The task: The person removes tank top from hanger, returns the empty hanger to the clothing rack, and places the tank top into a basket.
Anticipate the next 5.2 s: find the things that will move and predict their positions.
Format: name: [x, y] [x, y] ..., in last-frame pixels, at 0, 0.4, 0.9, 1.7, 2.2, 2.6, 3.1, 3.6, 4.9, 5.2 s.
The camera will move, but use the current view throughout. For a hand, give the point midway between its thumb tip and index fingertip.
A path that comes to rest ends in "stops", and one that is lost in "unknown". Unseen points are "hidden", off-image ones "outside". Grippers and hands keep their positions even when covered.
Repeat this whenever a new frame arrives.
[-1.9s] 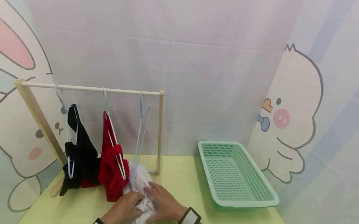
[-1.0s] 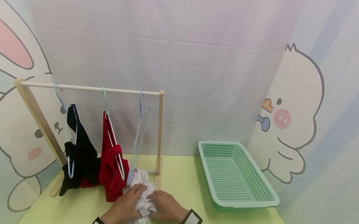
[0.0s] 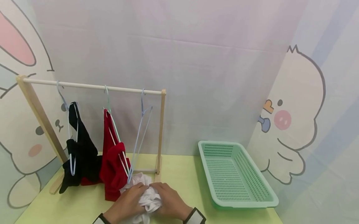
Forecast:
white tank top: [147, 198] [153, 195] [163, 188] [183, 175] [198, 164] [207, 157] [224, 151] [232, 156] [231, 174] [230, 175]
left hand: [152, 198] [160, 191] [171, 182] [193, 167] [207, 157] [216, 149] [231, 143] [234, 148] [231, 173] [229, 173]
right hand: [154, 196] [162, 190] [174, 180] [195, 166] [209, 157] [221, 149] [237, 144] [241, 149] [241, 170] [238, 172]

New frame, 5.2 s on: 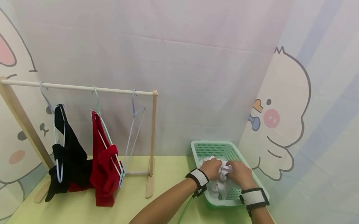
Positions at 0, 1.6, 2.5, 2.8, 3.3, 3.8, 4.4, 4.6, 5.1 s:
white tank top: [222, 175] [221, 179] [221, 186] stops
left hand: [221, 172] [218, 183] [199, 171] [187, 171] [178, 172] [167, 175] [148, 185] [141, 190] [115, 194]
right hand: [230, 170] [221, 178] [204, 165] [198, 164] [191, 166] [185, 166] [181, 168] stops

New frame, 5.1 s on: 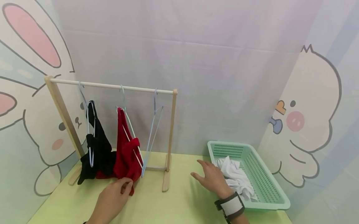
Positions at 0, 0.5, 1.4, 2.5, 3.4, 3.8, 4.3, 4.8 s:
mint green hanger: [130, 128] [130, 128] [130, 128] [129, 128] [122, 129] [123, 128] [122, 127] [119, 127]
left hand: [136, 184] [126, 179] [124, 132] [133, 121] [129, 121] [128, 120] [126, 119] [123, 118]

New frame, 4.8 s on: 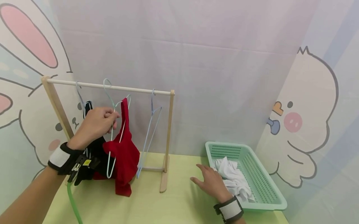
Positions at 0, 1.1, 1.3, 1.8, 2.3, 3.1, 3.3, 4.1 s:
red tank top: [124, 158] [115, 167] [114, 170] [113, 180] [116, 187] [116, 191] stops
mint green hanger: [117, 128] [106, 140] [104, 144] [104, 160] [105, 171] [106, 178] [107, 180] [106, 183]
left hand: [120, 118] [109, 133] [108, 137] [107, 153] [105, 166] [108, 177] [109, 181] [108, 184]
right hand: [196, 171] [193, 172] [193, 172] [185, 170] [162, 167] [124, 159] [122, 159] [120, 156]

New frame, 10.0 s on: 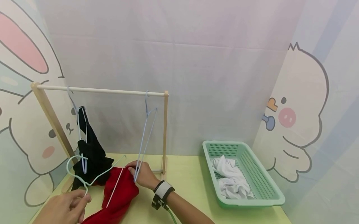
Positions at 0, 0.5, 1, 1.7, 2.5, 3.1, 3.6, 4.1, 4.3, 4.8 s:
red tank top: [117, 198] [118, 200] [116, 206] [118, 190] [119, 190] [119, 191] [118, 192] stops
mint green hanger: hidden [98, 192] [97, 192] [98, 190] [99, 187] [99, 187] [99, 186] [102, 183] [102, 182] [104, 181]
right hand: [130, 167] [118, 180] [109, 193] [105, 213] outside outside outside outside outside outside

